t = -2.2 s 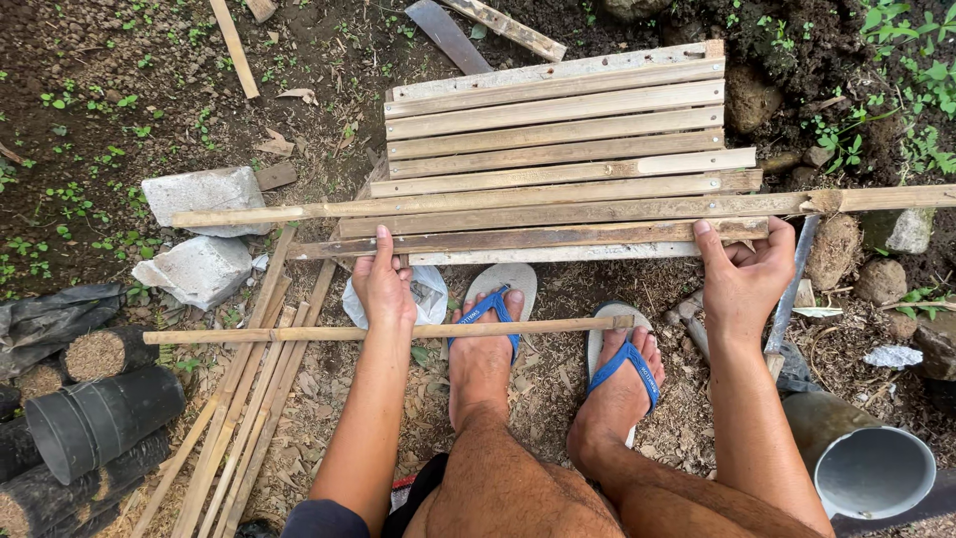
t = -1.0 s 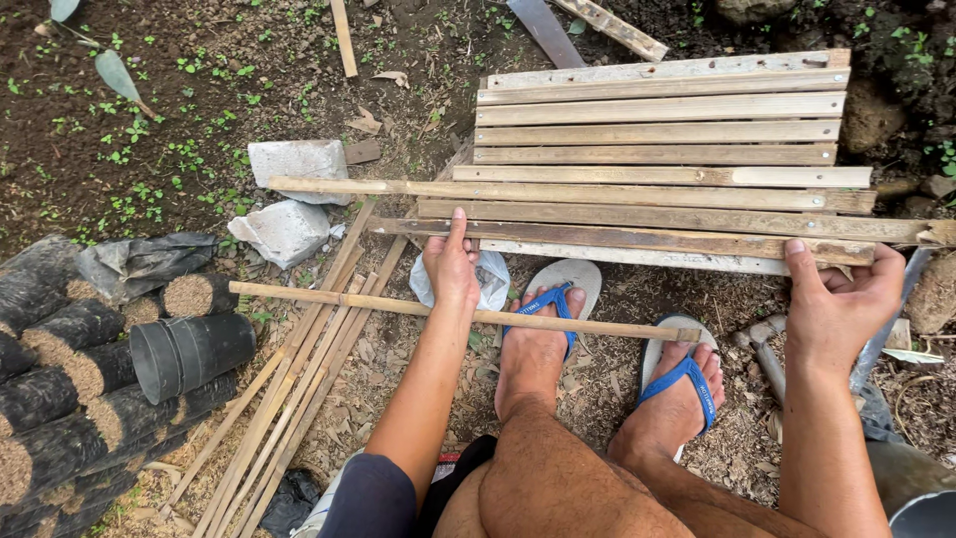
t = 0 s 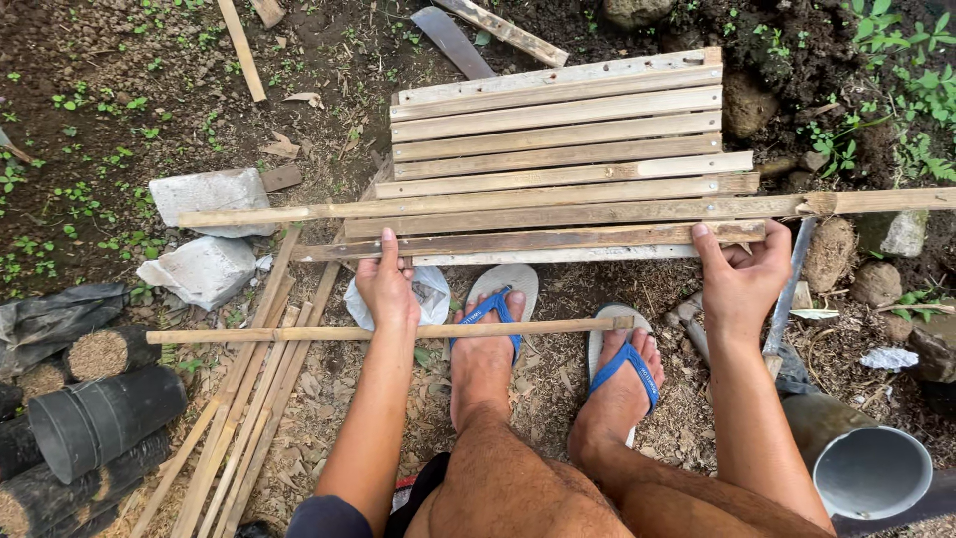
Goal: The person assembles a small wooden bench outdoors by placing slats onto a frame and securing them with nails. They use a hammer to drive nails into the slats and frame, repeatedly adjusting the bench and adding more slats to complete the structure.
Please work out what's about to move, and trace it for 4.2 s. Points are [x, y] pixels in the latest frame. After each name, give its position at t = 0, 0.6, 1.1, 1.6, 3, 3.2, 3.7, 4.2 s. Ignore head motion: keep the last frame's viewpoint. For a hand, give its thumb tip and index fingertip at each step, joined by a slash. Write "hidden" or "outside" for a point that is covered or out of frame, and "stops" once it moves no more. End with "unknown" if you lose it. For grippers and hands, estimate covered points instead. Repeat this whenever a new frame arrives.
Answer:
dark weathered bamboo slat: [529, 241] [532, 237] [516, 240] [535, 244] [549, 245] [546, 243] [539, 245] [536, 245]
left hand: [387, 232]/[392, 243] [384, 233]/[393, 250] [625, 245]/[624, 236] [678, 241]/[680, 234] [654, 237]/[668, 229] [664, 241]/[680, 230] [684, 245]/[701, 232] [696, 244]/[699, 239]
right hand: [703, 227]/[741, 217] [698, 225]/[737, 216] [685, 228]/[727, 225] [708, 249]/[732, 233] [775, 441]/[780, 440] [823, 467]/[836, 466] [727, 244]/[731, 240] [737, 263]/[738, 253]

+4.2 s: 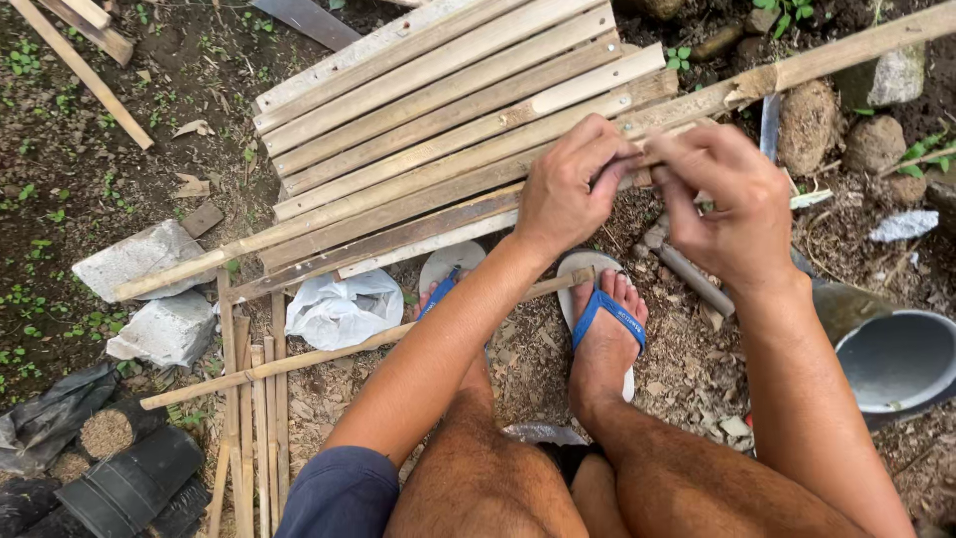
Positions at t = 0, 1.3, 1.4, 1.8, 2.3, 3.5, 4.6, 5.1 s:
dark weathered bamboo slat: [456, 215] [488, 195] [489, 193] [496, 194] [477, 208] [492, 196] [501, 201] [500, 198]
hammer with wooden handle: [689, 272] hidden hidden hidden [788, 101] hidden [821, 103] [816, 103]
left hand: [630, 162]/[632, 155] [652, 145]/[654, 142] [653, 144]/[655, 138] [676, 141]/[675, 133] [629, 148]/[634, 142] [653, 140]/[655, 133] [635, 150]/[633, 144] [629, 137]/[626, 139]
right hand: [678, 172]/[675, 161] [695, 136]/[690, 146] [699, 131]/[699, 144] [719, 124]/[706, 133] [714, 133]/[734, 127] [565, 273]/[587, 273] [743, 130]/[779, 114] [716, 128]/[772, 100]

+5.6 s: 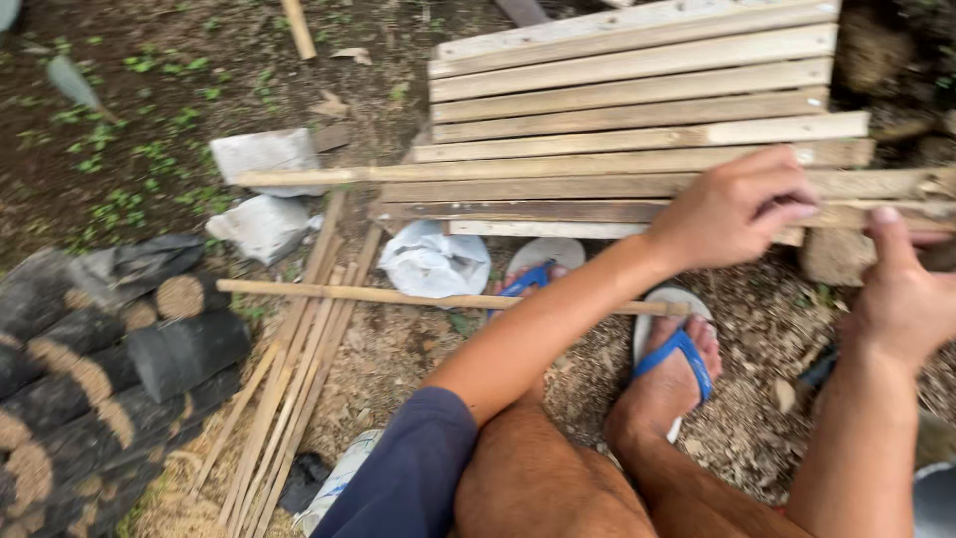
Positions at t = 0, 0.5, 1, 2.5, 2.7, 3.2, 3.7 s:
hammer with wooden handle: hidden hidden hidden outside outside outside [922, 258]
left hand: [814, 212]/[814, 207] [814, 214]/[812, 206] [818, 216]/[816, 207] [794, 212]/[799, 210] stops
right hand: [881, 216]/[918, 219] [895, 214]/[878, 220] [893, 213]/[887, 214] [881, 218]/[950, 219] [879, 217]/[948, 220] [911, 231]/outside [917, 273]/[921, 268]

